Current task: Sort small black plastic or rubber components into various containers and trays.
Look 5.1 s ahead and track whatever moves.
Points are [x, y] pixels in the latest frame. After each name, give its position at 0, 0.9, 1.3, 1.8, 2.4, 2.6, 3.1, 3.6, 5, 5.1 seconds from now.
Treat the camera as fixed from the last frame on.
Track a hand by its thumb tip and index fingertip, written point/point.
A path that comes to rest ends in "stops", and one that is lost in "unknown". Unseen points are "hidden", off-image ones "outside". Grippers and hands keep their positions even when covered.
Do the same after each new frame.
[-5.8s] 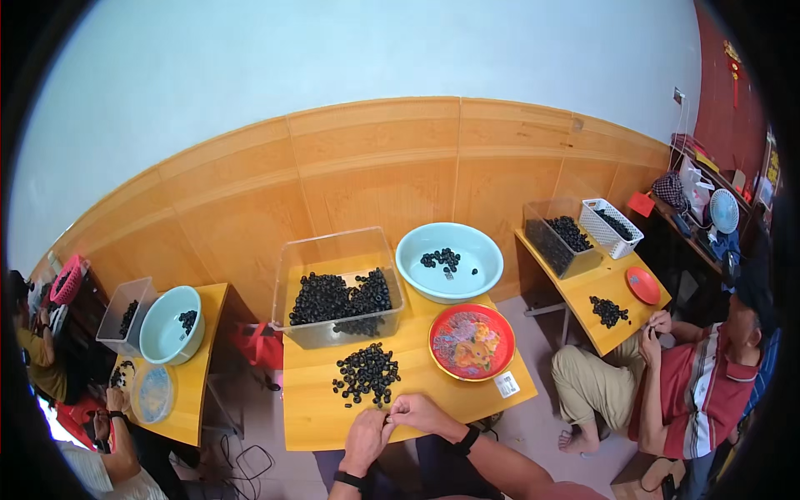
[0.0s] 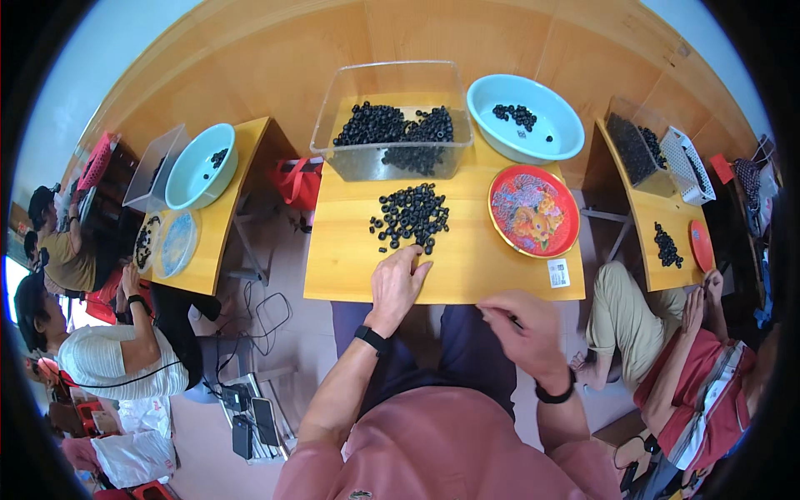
small black toy wheel: hidden hidden [418, 260] [424, 265] [421, 264] [421, 261] [422, 261] [426, 260] [429, 263] [433, 268]
left hand: [429, 264]/[419, 253] [442, 255]/[432, 245] [423, 265]/[417, 255] [431, 269]/[417, 266] [426, 268]/[415, 265] [425, 267]/[416, 261] [425, 264]/[421, 257] [427, 266]/[425, 255] [429, 268]/[426, 260] [434, 273]/[431, 264]
right hand: [486, 312]/[486, 305] [473, 303]/[471, 299] [528, 243]/[526, 239] [528, 218]/[528, 217] [548, 228]/[542, 225] [547, 237]/[542, 233] [546, 239]/[544, 234] [444, 264]/[446, 257] stops

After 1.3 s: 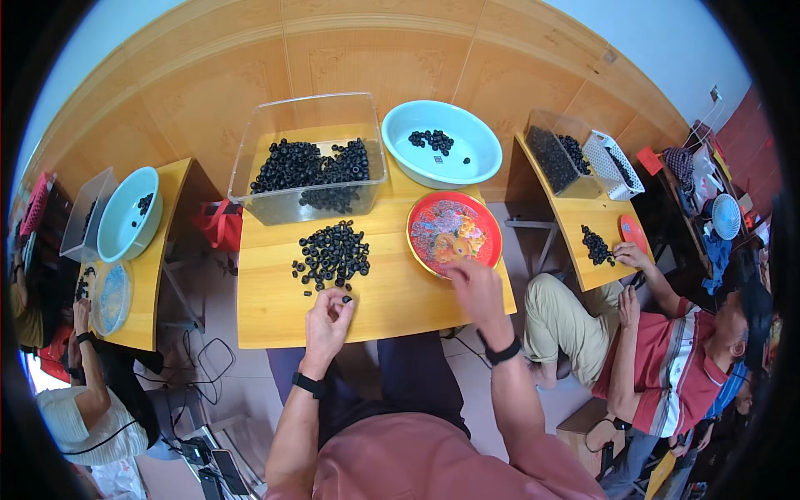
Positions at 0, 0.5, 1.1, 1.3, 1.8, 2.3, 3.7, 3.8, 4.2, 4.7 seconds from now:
small black toy wheel: [346, 299] [353, 303] [350, 302] [350, 300] [350, 299] [355, 298] [357, 301] stops
left hand: [352, 303]/[345, 295] [361, 307]/[347, 305] [356, 306]/[344, 304] [355, 305]/[345, 300] [354, 303]/[350, 296] [356, 304]/[353, 293] [358, 306]/[355, 298] stops
right hand: [454, 270]/[451, 266] [453, 243]/[453, 242] [473, 250]/[467, 248] [473, 259]/[468, 256] [473, 262]/[470, 256] [373, 300]/[374, 293] [373, 304]/[375, 296] [375, 304]/[379, 297] [374, 304]/[378, 300] [372, 303]/[371, 299]

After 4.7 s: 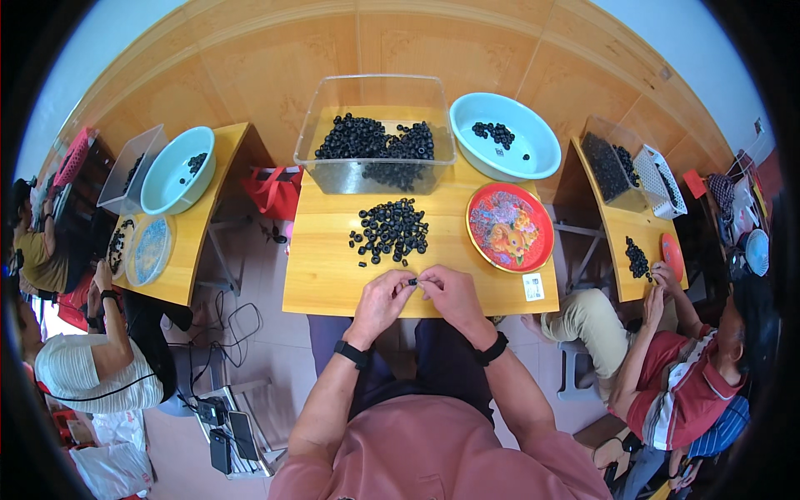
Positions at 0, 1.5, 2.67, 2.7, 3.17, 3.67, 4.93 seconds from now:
small black toy wheel: [412, 281] [402, 269] [404, 276] [404, 276] [403, 277] [401, 277] [412, 289]
left hand: [411, 288]/[410, 277] [400, 275]/[400, 265] [405, 281]/[404, 276] [406, 281]/[404, 276] [405, 281]/[402, 277] [402, 278]/[397, 275] [421, 297]/[414, 284]
right hand: [422, 282]/[422, 277] [414, 266]/[414, 263] [415, 269]/[411, 268] [415, 269]/[411, 269] [411, 270]/[410, 269] [411, 275]/[406, 273] [416, 287]/[416, 284]

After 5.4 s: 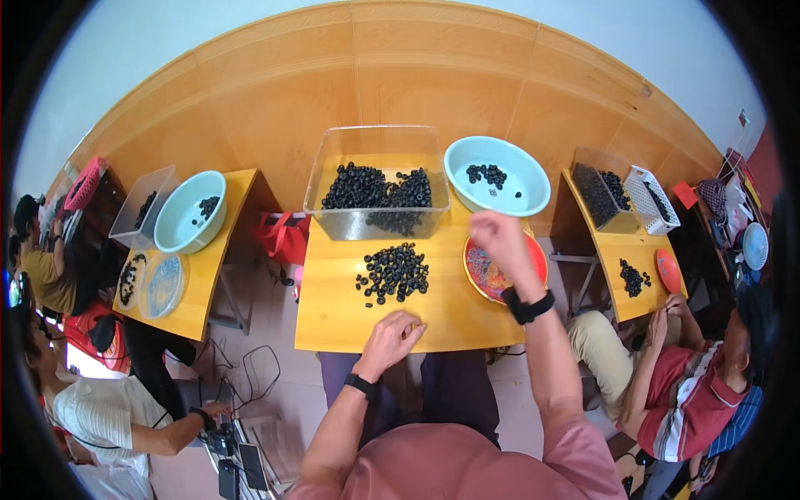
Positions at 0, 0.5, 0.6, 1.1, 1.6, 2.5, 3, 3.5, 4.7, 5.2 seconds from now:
small black toy wheel: hidden [424, 293] [426, 294] [410, 314] [411, 317] stops
left hand: [423, 327]/[417, 326] [415, 319]/[412, 317] [414, 317]/[411, 312] [411, 317]/[409, 307] [413, 321]/[409, 313] stops
right hand: [474, 233]/[472, 220] [427, 295]/[429, 288] [428, 296]/[430, 289] [417, 316]/[415, 310] [434, 285]/[434, 283] [507, 275]/[507, 275] [496, 282]/[490, 279] [500, 274]/[498, 269] [499, 272]/[497, 268] [515, 274]/[511, 270]

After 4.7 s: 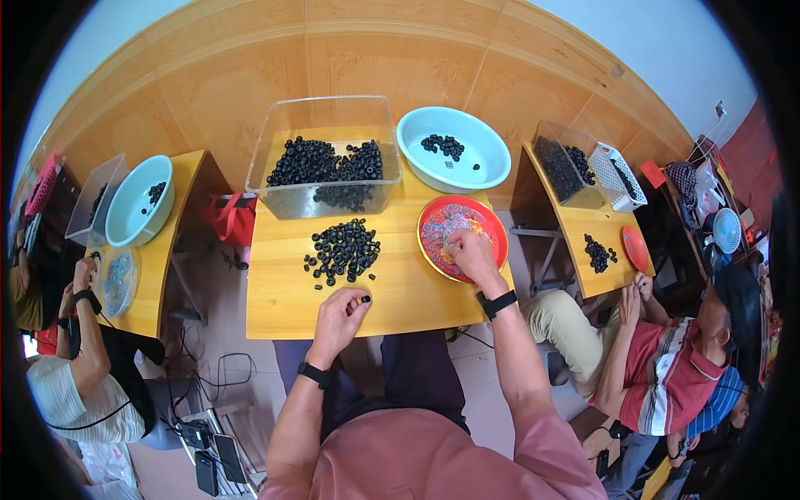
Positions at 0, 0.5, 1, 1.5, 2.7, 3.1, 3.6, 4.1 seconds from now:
small black toy wheel: [371, 276] [371, 276] [371, 276] [371, 276] [371, 276] [371, 276] [368, 288] [369, 295]
right hand: [454, 246]/[452, 242] [471, 248]/[467, 244] [462, 258]/[456, 253] [400, 295]/[401, 290] [376, 300]/[374, 299] [378, 280]/[380, 276] [377, 288]/[378, 283] [376, 295]/[376, 289]

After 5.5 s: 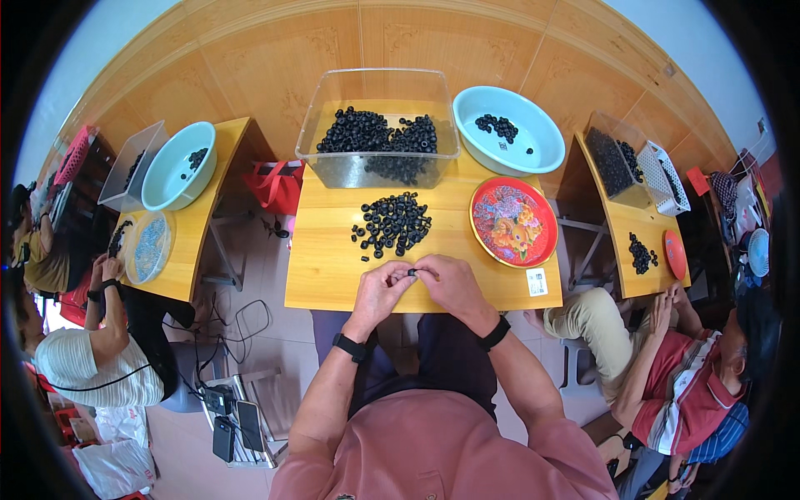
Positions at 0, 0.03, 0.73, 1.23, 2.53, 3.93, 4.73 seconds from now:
left hand: [414, 277]/[410, 268] [413, 277]/[410, 268] [414, 276]/[410, 267] [414, 277]/[411, 273] [433, 288]/[417, 282] [425, 283]/[416, 280] [402, 267]/[398, 256]
right hand: [422, 271]/[419, 268] [421, 271]/[419, 267] [421, 272]/[418, 266] [421, 267]/[418, 267] [425, 275]/[428, 275] [510, 161]/[511, 141] [414, 265]/[407, 257]

